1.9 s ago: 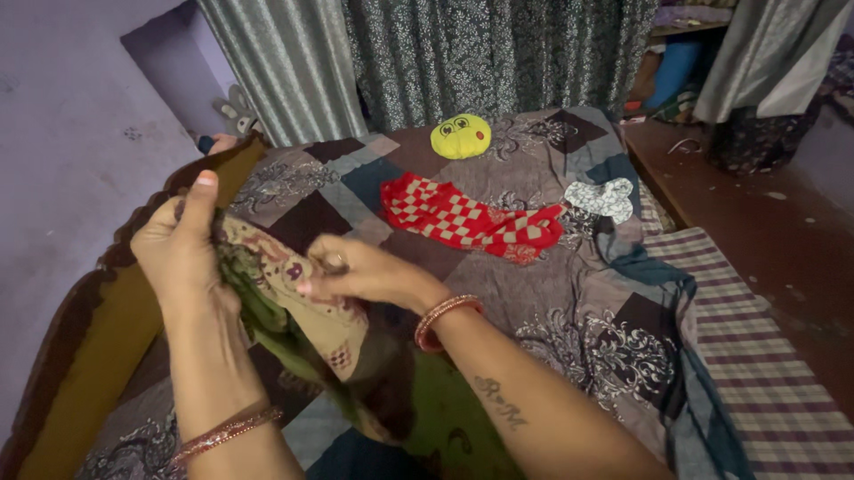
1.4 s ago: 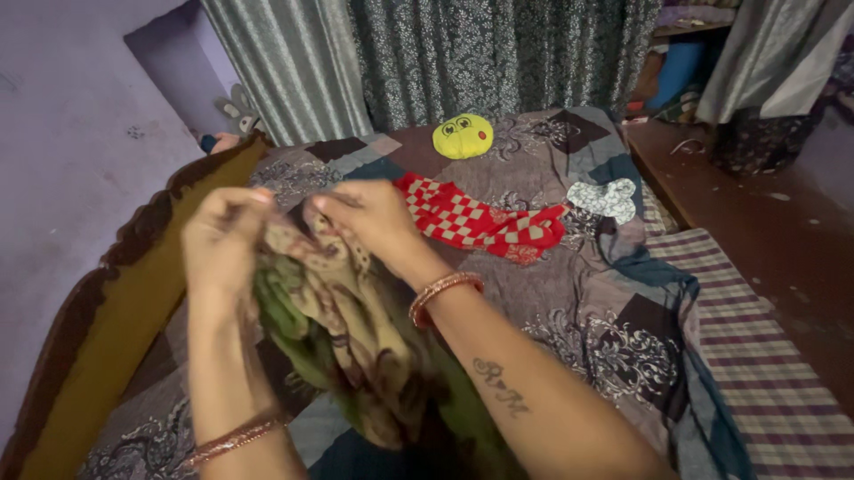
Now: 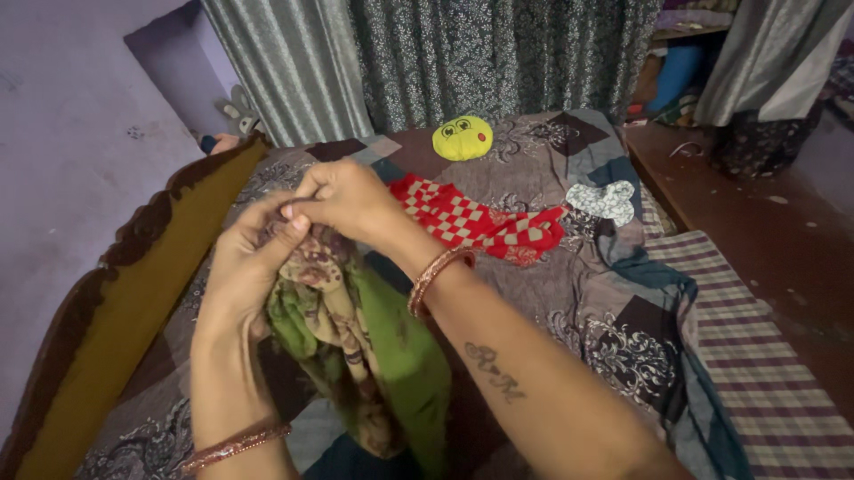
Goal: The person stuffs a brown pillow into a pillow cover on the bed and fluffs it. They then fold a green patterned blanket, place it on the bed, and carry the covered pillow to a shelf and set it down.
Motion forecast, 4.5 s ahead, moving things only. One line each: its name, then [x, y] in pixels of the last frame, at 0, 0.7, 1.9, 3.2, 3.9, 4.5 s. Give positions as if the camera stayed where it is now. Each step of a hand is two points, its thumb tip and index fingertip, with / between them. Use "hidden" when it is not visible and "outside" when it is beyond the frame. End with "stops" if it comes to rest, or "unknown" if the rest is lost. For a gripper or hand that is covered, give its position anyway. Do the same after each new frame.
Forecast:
green floral patterned blanket: [358, 340] [333, 326] [357, 384] [377, 365] [387, 367] [390, 372]
left hand: [299, 222]/[297, 208] [188, 216]/[192, 226] [219, 220]/[243, 235] [312, 277]/[317, 256] [337, 276]/[342, 265] [356, 290]/[347, 237]
right hand: [286, 208]/[298, 209] [415, 280]/[427, 268] [299, 292]/[275, 245] [355, 245]/[330, 221] [375, 259]/[359, 231] [376, 275]/[348, 251]

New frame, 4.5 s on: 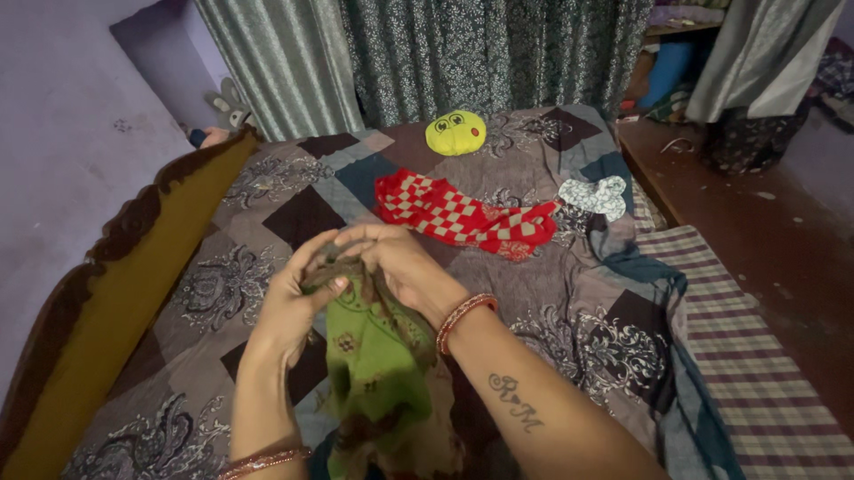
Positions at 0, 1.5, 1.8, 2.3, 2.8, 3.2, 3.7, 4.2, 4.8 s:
green floral patterned blanket: [384, 367] [324, 298] [339, 257] [361, 249] [318, 250] [351, 263] [346, 266] [309, 208] [363, 201]
left hand: [350, 285]/[340, 231] [259, 150]/[262, 153] [169, 131]/[172, 130] [311, 119]/[322, 110] [181, 76]/[195, 87] [300, 167]/[301, 165] [325, 192]/[327, 170] [202, 98]/[206, 95] [239, 47]/[250, 27]
right hand: [370, 270]/[341, 246] [336, 272]/[342, 257] [392, 183]/[395, 183] [263, 95]/[284, 92] [365, 238]/[370, 231] [337, 168]/[343, 172] [299, 168]/[302, 153] [402, 137]/[418, 133] outside

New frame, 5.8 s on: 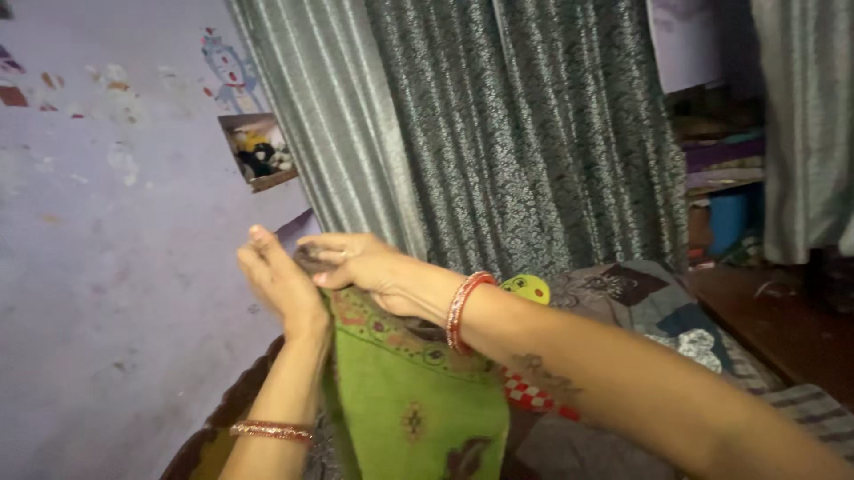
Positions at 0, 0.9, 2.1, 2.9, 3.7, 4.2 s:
green floral patterned blanket: [411, 400] [408, 381] [377, 288] [376, 264] [385, 286] [393, 274]
left hand: [252, 222]/[274, 240] [370, 291]/[376, 283] [210, 181]/[215, 188] [199, 156]/[208, 155] [243, 191]/[254, 201] [226, 163]/[237, 172]
right hand: [323, 280]/[304, 245] [414, 325]/[415, 296] [452, 138]/[464, 122] [447, 83]/[437, 92] [464, 141]/[463, 158] [466, 102]/[454, 108]

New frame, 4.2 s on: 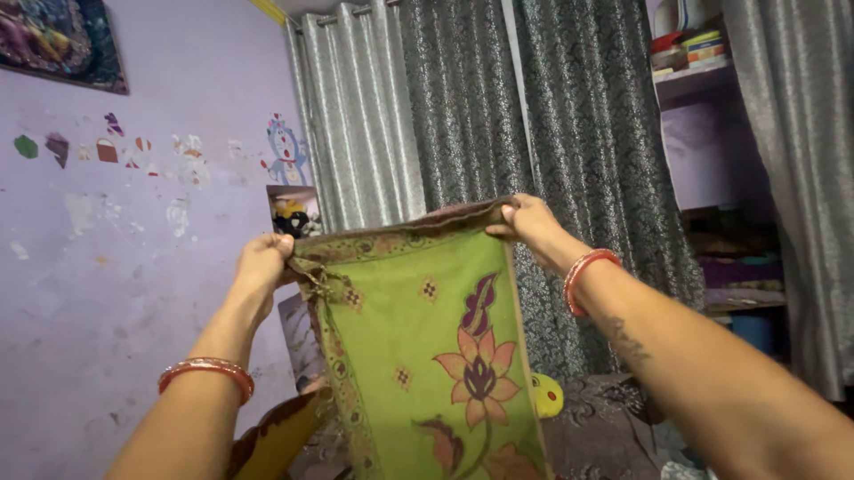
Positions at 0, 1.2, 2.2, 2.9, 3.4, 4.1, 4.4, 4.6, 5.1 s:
green floral patterned blanket: [420, 353] [413, 412] [391, 396] outside outside outside outside stops
left hand: [290, 235]/[297, 243] [277, 288]/[286, 295] [285, 341]/[286, 341] outside outside outside outside outside outside
right hand: [504, 205]/[493, 207] [501, 240]/[503, 250] [483, 295]/[483, 293] outside outside outside outside outside outside

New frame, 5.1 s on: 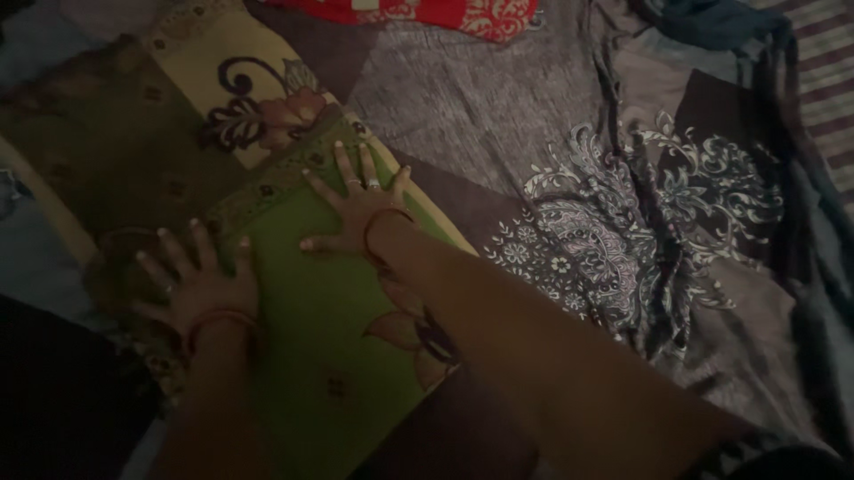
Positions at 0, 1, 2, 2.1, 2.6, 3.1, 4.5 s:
green floral patterned blanket: [247, 220] [247, 220] [247, 220] [247, 220] [247, 220] [247, 220] [289, 258]
left hand: [246, 238]/[191, 218] [282, 353]/[228, 337] [362, 354]/[314, 327] [375, 350]/[329, 322] [240, 440]/outside [309, 274]/[265, 241] [341, 456]/[340, 399]
right hand: [299, 248]/[305, 173] [390, 313]/[385, 258] [397, 344]/[376, 290] [381, 348]/[362, 293] [449, 297]/[451, 239] [311, 268]/[298, 219] [517, 346]/[467, 318]

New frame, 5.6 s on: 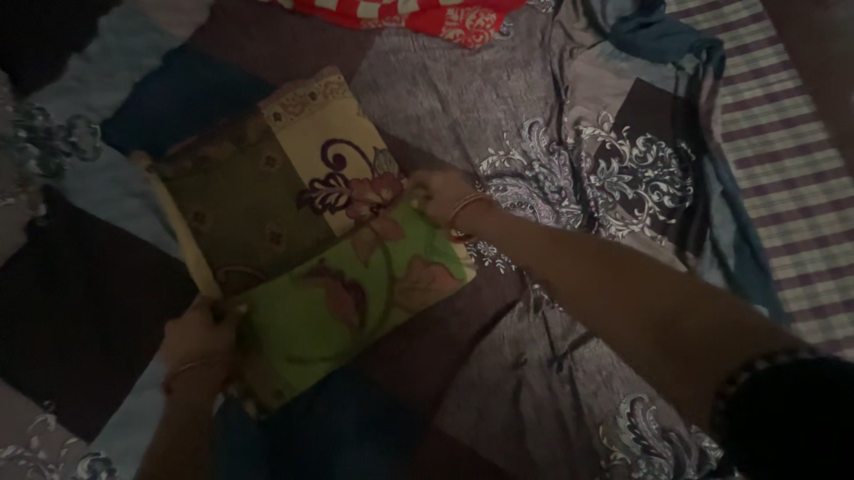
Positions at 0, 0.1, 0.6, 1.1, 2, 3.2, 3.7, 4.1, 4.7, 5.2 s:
green floral patterned blanket: [304, 240] [304, 236] [286, 223] [286, 223] [286, 223] [286, 223] [275, 230] [347, 285] [349, 282] [319, 252]
left hand: [241, 307]/[215, 315] [240, 299]/[215, 303] [313, 268]/[291, 242] [367, 257]/[339, 226] [301, 288]/[252, 272] [281, 424]/[274, 342] [254, 388]/[260, 324] [292, 415]/[287, 389] [219, 311]/[226, 323] [228, 295]/[199, 288]
right hand: [416, 201]/[414, 185] [408, 192]/[407, 177] [372, 248]/[354, 210] [367, 263]/[351, 226] [368, 260]/[357, 217] [459, 282]/[387, 240] [445, 266]/[421, 235] [470, 273]/[461, 245] [439, 203]/[450, 211] [421, 209]/[426, 177]

